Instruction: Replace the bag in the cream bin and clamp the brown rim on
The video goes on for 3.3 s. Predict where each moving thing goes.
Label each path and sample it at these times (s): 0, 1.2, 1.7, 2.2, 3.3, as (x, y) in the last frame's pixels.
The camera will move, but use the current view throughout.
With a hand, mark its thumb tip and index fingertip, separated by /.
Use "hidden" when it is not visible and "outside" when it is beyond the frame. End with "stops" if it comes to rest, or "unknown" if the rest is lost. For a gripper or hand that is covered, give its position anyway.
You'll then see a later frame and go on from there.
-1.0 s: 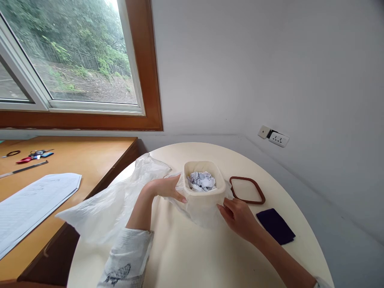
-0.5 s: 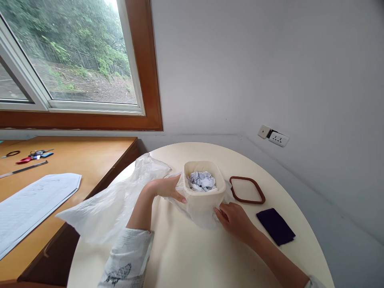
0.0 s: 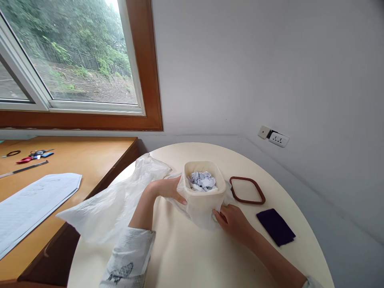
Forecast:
right hand: (216, 210)/(223, 221) (215, 213)/(223, 221) (219, 212)/(225, 219) (220, 212)/(228, 220) (228, 203)/(227, 208)

